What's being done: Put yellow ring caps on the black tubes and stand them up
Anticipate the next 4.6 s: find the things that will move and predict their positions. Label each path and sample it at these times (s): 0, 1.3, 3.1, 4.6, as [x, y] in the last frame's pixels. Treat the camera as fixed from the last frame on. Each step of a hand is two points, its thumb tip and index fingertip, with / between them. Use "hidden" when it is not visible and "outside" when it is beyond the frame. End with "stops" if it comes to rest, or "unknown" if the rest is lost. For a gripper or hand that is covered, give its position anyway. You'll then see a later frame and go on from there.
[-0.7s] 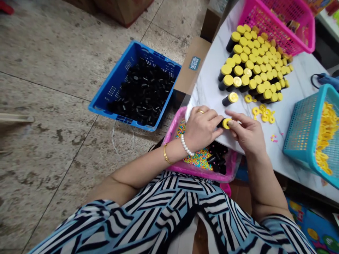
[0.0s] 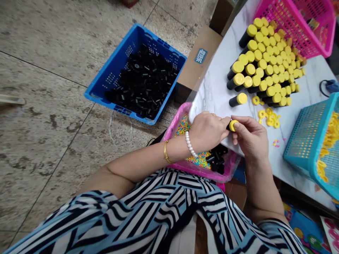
black tube: [228, 125] [225, 127] [229, 110] [229, 110]
yellow ring cap: [233, 126] [234, 125] [236, 107] [236, 107]
yellow ring cap: [256, 101] [256, 101] [245, 134] [242, 128]
left hand: [229, 131]/[225, 123] [238, 120]/[236, 132] [197, 132]/[202, 126] [196, 157]/[207, 151]
right hand: [233, 123]/[232, 117] [242, 138]/[234, 119] [244, 139]/[244, 132] [237, 133]/[242, 126]

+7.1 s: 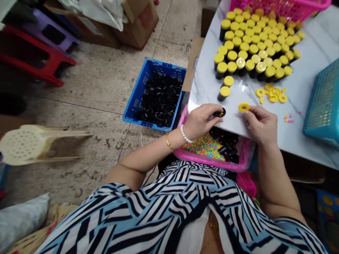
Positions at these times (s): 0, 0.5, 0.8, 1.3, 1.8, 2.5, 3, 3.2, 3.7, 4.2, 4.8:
black tube: [219, 113] [216, 113] [217, 114] [217, 115] [215, 113] [217, 114] [219, 114] [218, 116] [206, 105] [207, 109] [207, 110]
yellow ring cap: [244, 107] [224, 111] [222, 110] [222, 112] [221, 111] [220, 111] [223, 112] [221, 114] [211, 101] [212, 106] [211, 107]
left hand: [222, 119]/[223, 112] [224, 115]/[219, 110] [222, 117]/[223, 113] [220, 116]/[221, 109] [225, 116]/[223, 111] [225, 119]/[223, 105] [227, 118]/[222, 112] [226, 118]/[223, 110] [213, 108]/[213, 97] [214, 111]/[218, 96] [213, 111]/[213, 102]
right hand: [245, 112]/[244, 106] [227, 107]/[229, 105] [223, 107]/[223, 107] [218, 110]/[222, 108] [220, 110]/[224, 109] [217, 111]/[222, 106] [217, 112]/[224, 105] [215, 110]/[225, 108] [226, 103]/[229, 100] [216, 106]/[217, 104] [209, 104]/[217, 107]

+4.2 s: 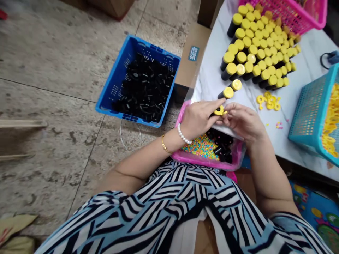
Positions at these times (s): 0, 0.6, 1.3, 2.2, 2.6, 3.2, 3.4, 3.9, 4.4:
black tube: [213, 114] [213, 115] [208, 108] [230, 87] stops
yellow ring cap: [219, 111] [218, 111] [213, 105] [237, 81] stops
black tube: hidden hidden hidden hidden hidden hidden [210, 138] [209, 148] [203, 149]
left hand: [220, 116]/[226, 101] [220, 116]/[220, 107] [215, 110]/[215, 102] [235, 69]/[231, 42] [223, 90]/[222, 62] [207, 131]/[209, 131] [205, 141]/[204, 142] [207, 150]/[212, 144] [203, 150]/[207, 149]
right hand: [226, 112]/[225, 110] [220, 110]/[224, 112] [218, 106]/[222, 108] [237, 106]/[249, 93] [248, 113]/[251, 103] [254, 114]/[257, 114] [253, 114]/[256, 112] [245, 117]/[255, 103] [244, 116]/[253, 106]

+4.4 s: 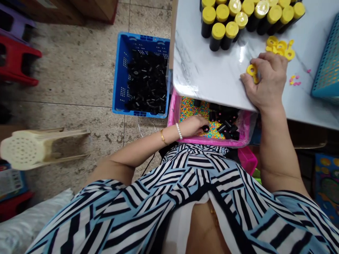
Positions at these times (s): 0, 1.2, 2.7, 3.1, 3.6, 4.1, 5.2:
black tube: [205, 128] [214, 77] [216, 80] [215, 82] [217, 86] [209, 87] [245, 40]
yellow ring cap: [252, 70] [241, 95] [215, 70] [216, 73] [216, 76] [211, 78] [252, 28]
left hand: [205, 129]/[208, 128] [208, 78]/[212, 70] [211, 76]/[209, 76] [213, 78]/[211, 68] [210, 78]/[209, 71] [207, 81]/[205, 75] [202, 106]/[203, 98]
right hand: [241, 77]/[251, 62] [234, 97]/[239, 90] [206, 69]/[212, 69] [218, 64]/[215, 65] [212, 70]/[214, 71] [204, 81]/[212, 74] [258, 84]/[258, 72]

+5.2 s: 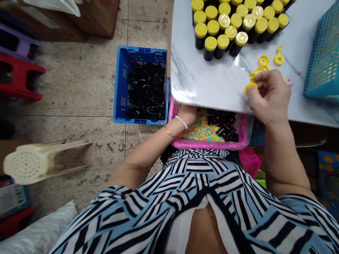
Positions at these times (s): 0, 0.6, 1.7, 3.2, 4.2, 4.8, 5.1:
black tube: hidden hidden [199, 127] [207, 87] [212, 90] [196, 69] [195, 64]
yellow ring cap: [251, 88] [243, 97] [247, 92] [212, 82] [215, 83] [200, 62] [199, 57]
yellow ring cap: hidden hidden hidden hidden hidden [266, 58] [252, 81]
left hand: [200, 111]/[201, 103] [204, 123]/[204, 124] [200, 132]/[202, 124] [217, 87]/[214, 92] [217, 86]/[217, 81] [203, 76]/[197, 73] [202, 69]/[193, 47]
right hand: [251, 88]/[251, 78] [237, 97]/[244, 94] [245, 93]/[254, 77] [212, 77]/[219, 79] [209, 75]/[216, 70] [259, 65]/[260, 67] [244, 90]/[250, 80]

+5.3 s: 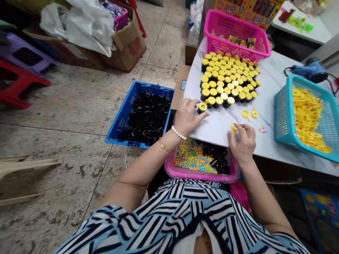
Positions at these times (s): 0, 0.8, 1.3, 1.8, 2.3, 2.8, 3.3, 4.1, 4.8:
black tube: [200, 111] [207, 128] [200, 109] stops
yellow ring cap: [203, 107] [211, 126] [202, 105] stops
black tube: hidden hidden hidden hidden [195, 149] [198, 156] [210, 158] [209, 125] [207, 128]
yellow ring cap: [234, 127] [234, 127] [234, 127] [233, 130] [233, 130] [233, 130] [233, 130] [214, 126] [212, 125]
left hand: [206, 113]/[201, 103] [210, 131]/[211, 126] [199, 117]/[198, 110] [198, 146]/[201, 141] [193, 150]/[196, 147] [196, 157]/[199, 154] [207, 164]/[212, 158] [212, 130]/[212, 125] [209, 130]/[215, 126]
right hand: [231, 132]/[233, 125] [206, 125]/[213, 124] [229, 141]/[235, 127] [227, 144]/[232, 132] [227, 144]/[231, 131] [227, 143]/[231, 130] [227, 144]/[231, 130] [216, 122]/[218, 123] [214, 122]/[219, 123]

